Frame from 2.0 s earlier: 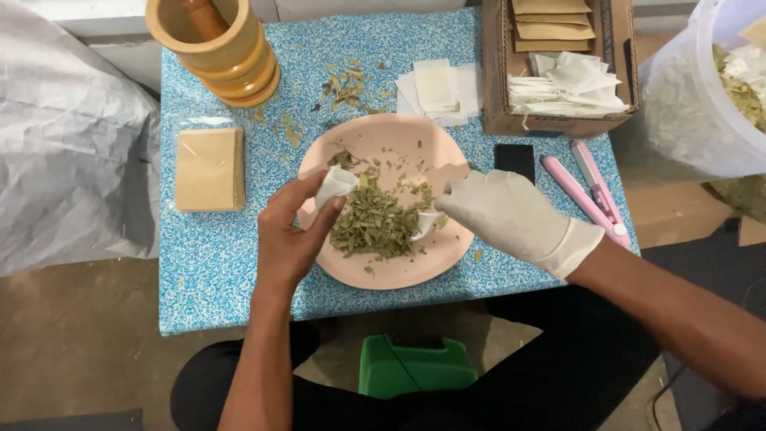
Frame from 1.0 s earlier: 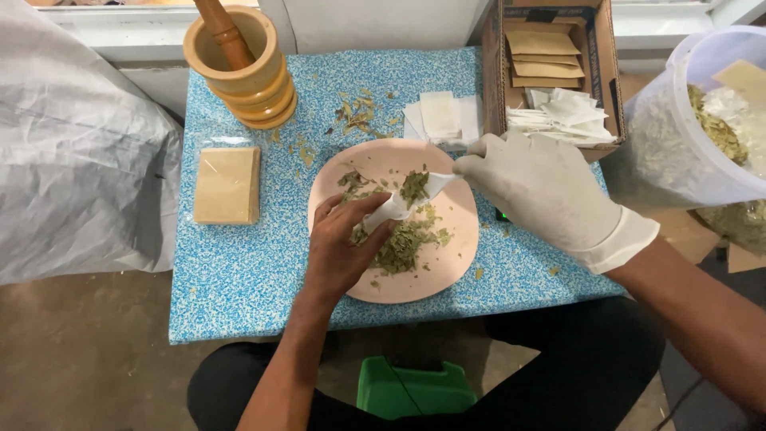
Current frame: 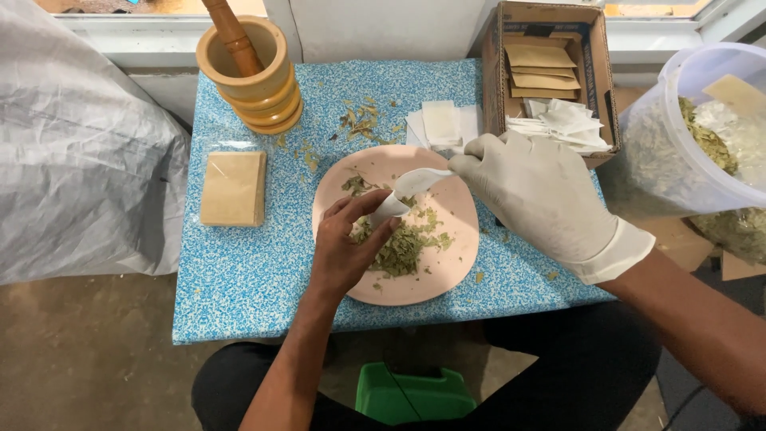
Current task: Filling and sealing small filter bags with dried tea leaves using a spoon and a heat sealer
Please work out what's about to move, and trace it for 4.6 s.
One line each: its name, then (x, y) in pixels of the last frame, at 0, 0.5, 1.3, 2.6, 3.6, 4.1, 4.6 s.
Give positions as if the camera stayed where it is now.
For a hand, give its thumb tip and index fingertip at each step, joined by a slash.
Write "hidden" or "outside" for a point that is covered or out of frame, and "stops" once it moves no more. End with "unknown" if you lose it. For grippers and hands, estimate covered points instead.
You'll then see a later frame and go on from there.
white plastic spoon: (429, 177) (452, 242) (421, 232) (430, 170) (424, 155) (436, 172) (436, 166)
white filter tea bag: (390, 207) (355, 186) (365, 197) (388, 199) (389, 195) stops
left hand: (394, 221)/(386, 190) (363, 203)/(352, 176) (374, 214)/(360, 186) (397, 216)/(383, 185) (397, 211)/(382, 179) (398, 209)/(382, 176) (394, 209)/(379, 173)
right hand: (473, 170)/(476, 176) (482, 236)/(475, 232) (442, 230)/(447, 228) (472, 168)/(465, 161) (475, 158)/(463, 146) (478, 175)/(471, 168) (471, 163)/(471, 156)

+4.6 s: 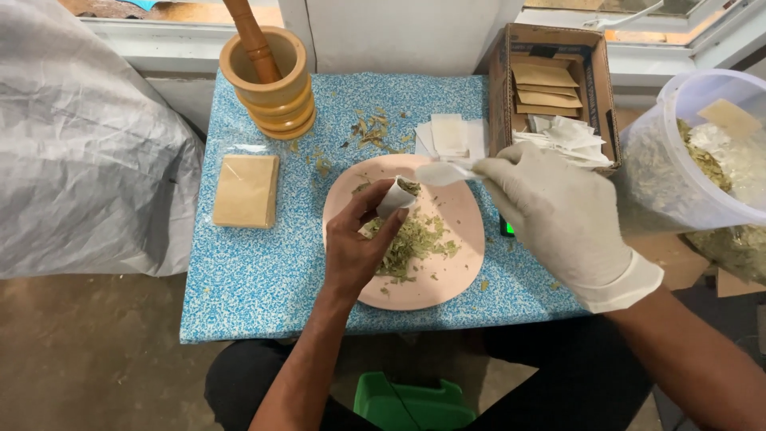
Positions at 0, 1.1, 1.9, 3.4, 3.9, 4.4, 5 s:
white plastic spoon: (450, 174) (419, 265) stops
white filter tea bag: (397, 196) (390, 191) (418, 196) (424, 204) (417, 214) (422, 209) (422, 198)
left hand: (404, 215)/(390, 180) (400, 208)/(378, 173) (394, 207)/(396, 190) (417, 212)/(399, 186) (416, 220)/(404, 217) (415, 230)/(395, 224) (415, 220)/(395, 182)
right hand: (481, 172)/(481, 166) (430, 252)/(425, 243) (438, 183)/(430, 178) (430, 200)/(418, 186) (429, 210)/(426, 179) (424, 220)/(417, 205) (433, 198)/(436, 189)

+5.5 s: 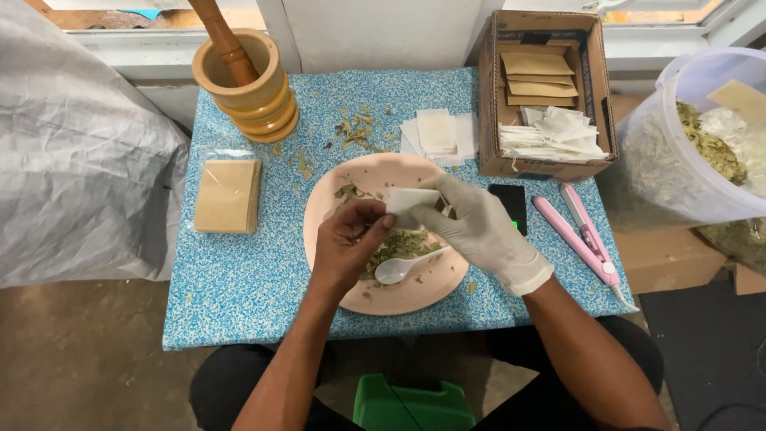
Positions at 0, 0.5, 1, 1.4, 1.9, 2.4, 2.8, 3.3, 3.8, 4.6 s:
white filter tea bag: (409, 205) (404, 197) (514, 196) (521, 188) (512, 200) (509, 198) (509, 198) (509, 198) (509, 198) (502, 197)
left hand: (393, 220)/(387, 210) (388, 213)/(378, 194) (330, 194)/(324, 166) (325, 199)/(319, 177) (333, 199)/(329, 178) (334, 199)/(332, 180) (329, 200)/(332, 181) (344, 194)/(376, 201) (360, 190)/(364, 169) (332, 183)/(343, 171)
right hand: (409, 213)/(410, 194) (407, 224)/(413, 207) (532, 207)/(537, 199) (538, 194)/(538, 189) (532, 196)/(531, 187) (540, 192)/(532, 182) (582, 183)/(571, 171) (563, 172)/(551, 156) (562, 166)/(552, 152) (518, 211)/(523, 196)

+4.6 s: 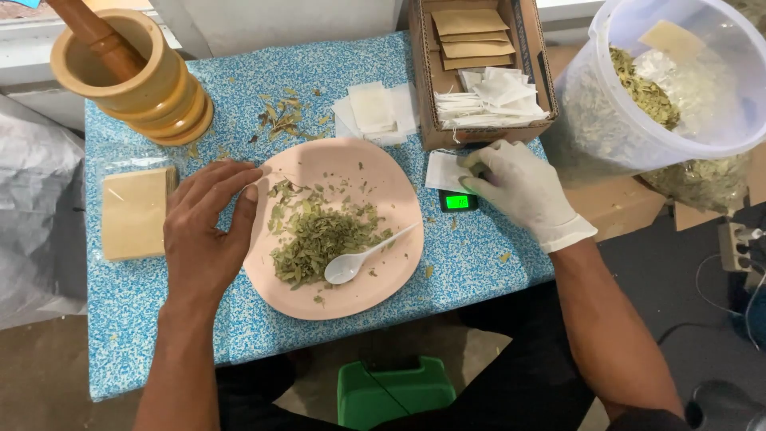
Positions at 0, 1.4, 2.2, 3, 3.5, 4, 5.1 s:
white plastic spoon: (357, 260) (357, 260) (357, 260) (357, 260) (357, 260) (355, 260) (373, 219)
white filter tea bag: (448, 171) (431, 161) (350, 206) (359, 217) (366, 222) (318, 206) (340, 229)
left hand: (249, 187)/(260, 171) (290, 202)/(295, 182) (339, 223)/(339, 198) (346, 229)/(349, 206) (356, 244)/(362, 210) (298, 229)/(303, 195) (333, 246)/(331, 191)
right hand: (466, 184)/(469, 167) (431, 174)/(435, 165) (387, 213)/(375, 189) (371, 225)/(372, 204) (380, 221)/(372, 210) (372, 252)/(374, 243) (398, 215)/(393, 208)

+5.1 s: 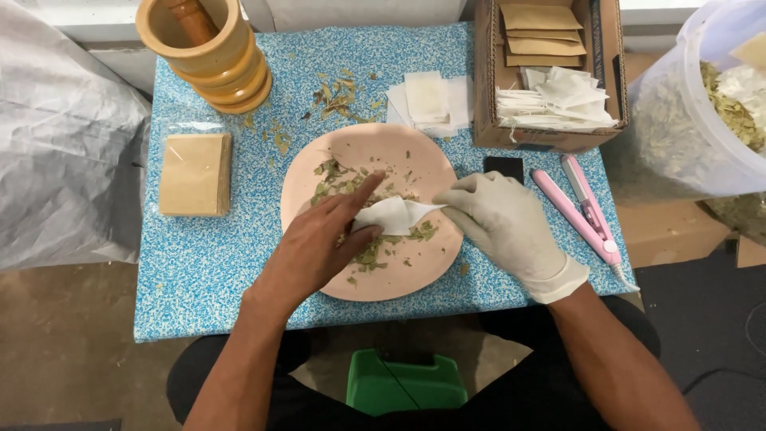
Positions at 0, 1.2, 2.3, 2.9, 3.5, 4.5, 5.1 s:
white plastic spoon: (418, 211) (409, 217) (400, 234) (405, 239) stops
white filter tea bag: (385, 217) (380, 216) (355, 198) (413, 227) (505, 172) (508, 181) (504, 180)
left hand: (375, 232)/(382, 177) (367, 208)/(371, 195) (325, 204)/(340, 175) (397, 231)/(409, 204) (339, 202)/(331, 155) (328, 196)/(317, 152) (327, 196)/(315, 154)
right hand: (443, 210)/(438, 203) (427, 218)/(421, 208) (421, 233)/(421, 224) (435, 234)/(434, 216) (522, 182)/(528, 174) (568, 181)/(558, 175) (531, 192)/(510, 183)

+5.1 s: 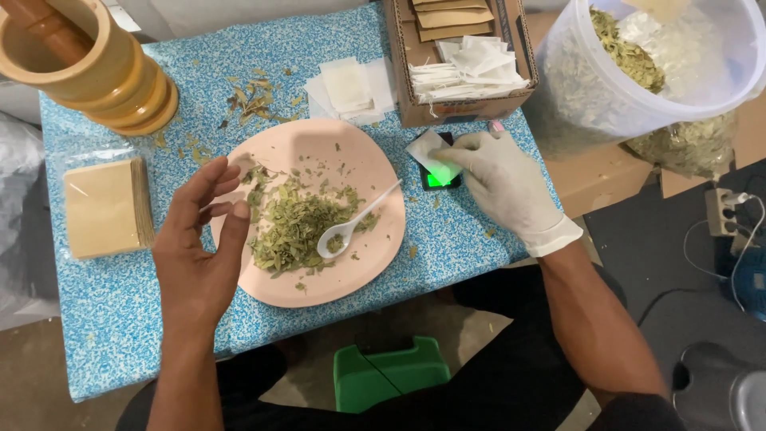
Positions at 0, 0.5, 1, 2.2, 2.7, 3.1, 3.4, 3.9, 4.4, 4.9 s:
white filter tea bag: (433, 156) (433, 154) (433, 147) (345, 210) (347, 203) (369, 209) (369, 204) (361, 197) (362, 204) (359, 206)
left hand: (244, 205)/(220, 163) (243, 207)/(222, 164) (259, 209)/(248, 165) (324, 221)/(328, 213) (331, 216)/(328, 205) (377, 254)/(349, 204) (352, 226)/(339, 182) (346, 218)/(330, 214) (343, 216)/(347, 205) (345, 218)/(344, 202)
right hand: (459, 163)/(438, 158) (438, 190)/(447, 167) (461, 145)/(458, 138) (386, 182)/(371, 171) (375, 210)/(359, 168) (385, 203)/(358, 186) (387, 215)/(365, 191) (379, 203)/(370, 163) (376, 190)/(366, 181) (368, 198)/(361, 183)

